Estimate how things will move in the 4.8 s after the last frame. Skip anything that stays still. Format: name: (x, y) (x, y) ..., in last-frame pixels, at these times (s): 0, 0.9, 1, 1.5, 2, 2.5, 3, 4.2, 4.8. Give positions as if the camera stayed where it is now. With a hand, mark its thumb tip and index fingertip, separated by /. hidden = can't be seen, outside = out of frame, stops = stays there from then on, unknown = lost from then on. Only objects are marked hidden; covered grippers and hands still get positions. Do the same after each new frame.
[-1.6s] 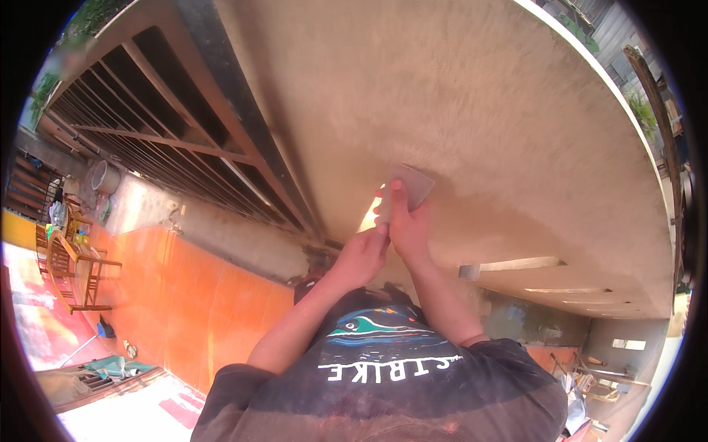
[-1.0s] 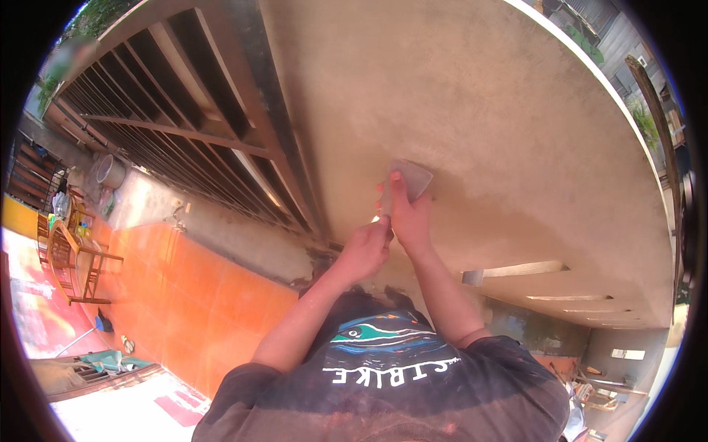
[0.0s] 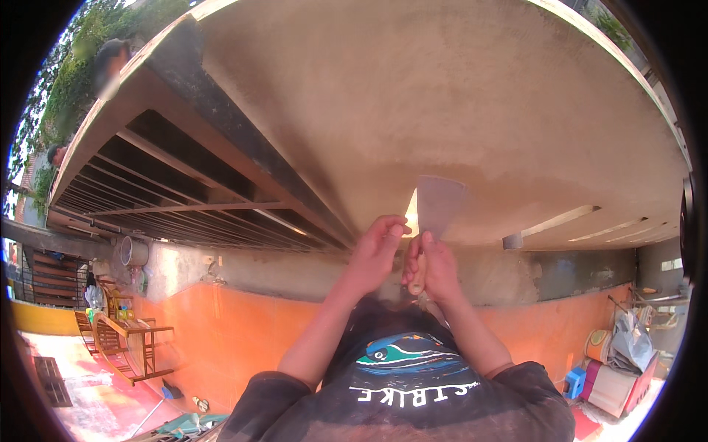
metal putty knife with wooden handle: (429, 229) (411, 221) (411, 221) (414, 212) (414, 219) (412, 221) (408, 217) (425, 197) (418, 209)
left hand: (395, 227)/(402, 230) (406, 207)/(416, 220) (405, 207)/(414, 221) (404, 197)/(416, 212) (407, 203)/(419, 218) (405, 204)/(417, 220) (405, 192)/(417, 208) (413, 188)/(424, 204) (407, 199)/(419, 213)
right hand: (428, 234)/(415, 255) (394, 243)/(391, 240) (396, 244)/(391, 238) (397, 237)/(394, 233) (402, 239)/(396, 243) (400, 241)/(393, 246) (396, 230)/(390, 224) (412, 228)/(405, 217) (400, 234)/(393, 235)

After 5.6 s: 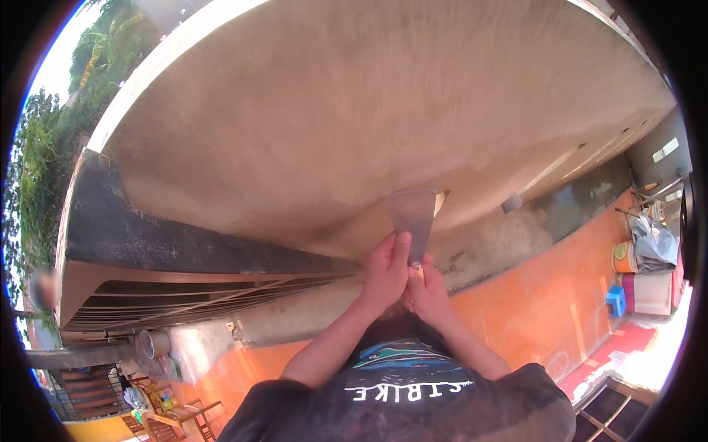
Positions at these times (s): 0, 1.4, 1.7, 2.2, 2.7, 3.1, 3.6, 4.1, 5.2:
metal putty knife with wooden handle: (416, 246) (420, 233) (424, 227) (410, 254) (411, 225) (410, 224) (415, 219) stops
left hand: (405, 223)/(419, 231) (409, 216)/(422, 226) (411, 212)/(426, 224) (398, 246)/(415, 250) (415, 259)/(423, 262) (413, 259)/(422, 264) (423, 259)/(429, 260) (427, 259)/(435, 263) (419, 249)/(432, 253)
right hand: (407, 258)/(402, 264) (410, 251)/(402, 257) (412, 250)/(403, 259) (432, 251)/(410, 241) (401, 200)/(387, 215) (404, 198)/(390, 214) (403, 195)/(390, 213) (402, 198)/(392, 217) (402, 187)/(389, 210)

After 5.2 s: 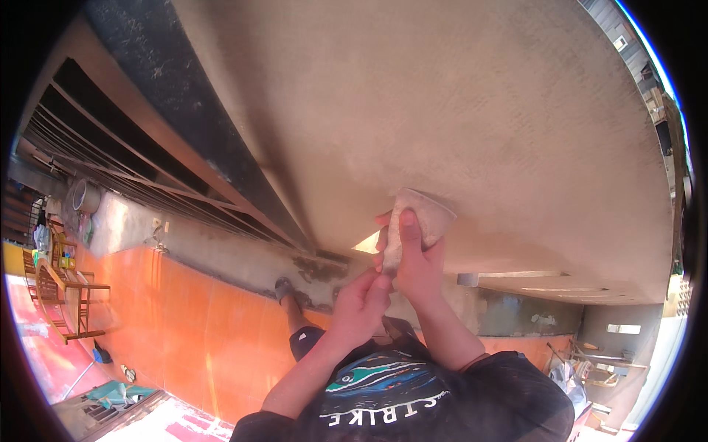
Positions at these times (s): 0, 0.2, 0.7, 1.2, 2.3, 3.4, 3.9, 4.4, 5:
metal putty knife with wooden handle: (403, 241) (403, 239) (390, 238) (394, 238) (389, 237) (397, 253) (421, 249) (415, 240) (424, 251)
left hand: (382, 270)/(388, 281) (382, 272)/(387, 286) (374, 275)/(381, 287) (376, 271)/(384, 286) (377, 270)/(382, 287) (397, 282)/(403, 301) (444, 262)/(398, 221) (417, 259)/(376, 218) (432, 270)/(395, 229)
right hand: (412, 204)/(382, 217) (410, 205)/(382, 219) (391, 207)/(368, 222) (395, 208)/(371, 222) (389, 208)/(370, 225) (389, 259)/(375, 258) (428, 289)/(430, 252) (413, 296)/(408, 266) (422, 304)/(421, 269)

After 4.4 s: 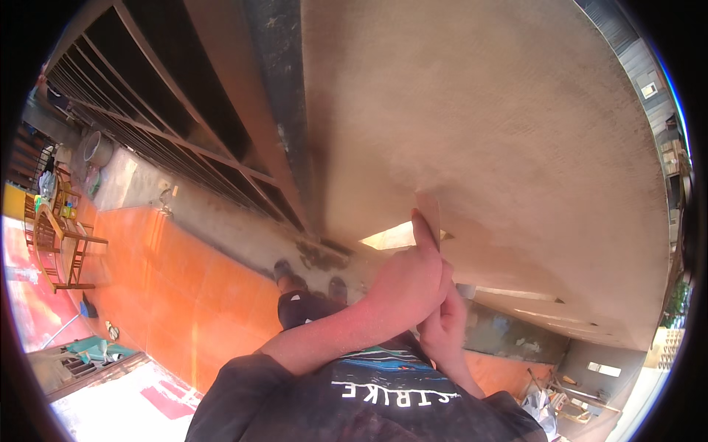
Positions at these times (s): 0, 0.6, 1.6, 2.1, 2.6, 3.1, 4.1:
metal putty knife with wooden handle: (435, 239) (442, 251) (437, 239) (431, 232) (414, 221) (441, 237) (440, 238)
left hand: (435, 257)/(402, 212) (446, 269)/(418, 226) (436, 255)/(403, 215) (441, 258)/(408, 214) (431, 246)/(391, 207) (441, 263)/(409, 212) (439, 257)/(410, 217)

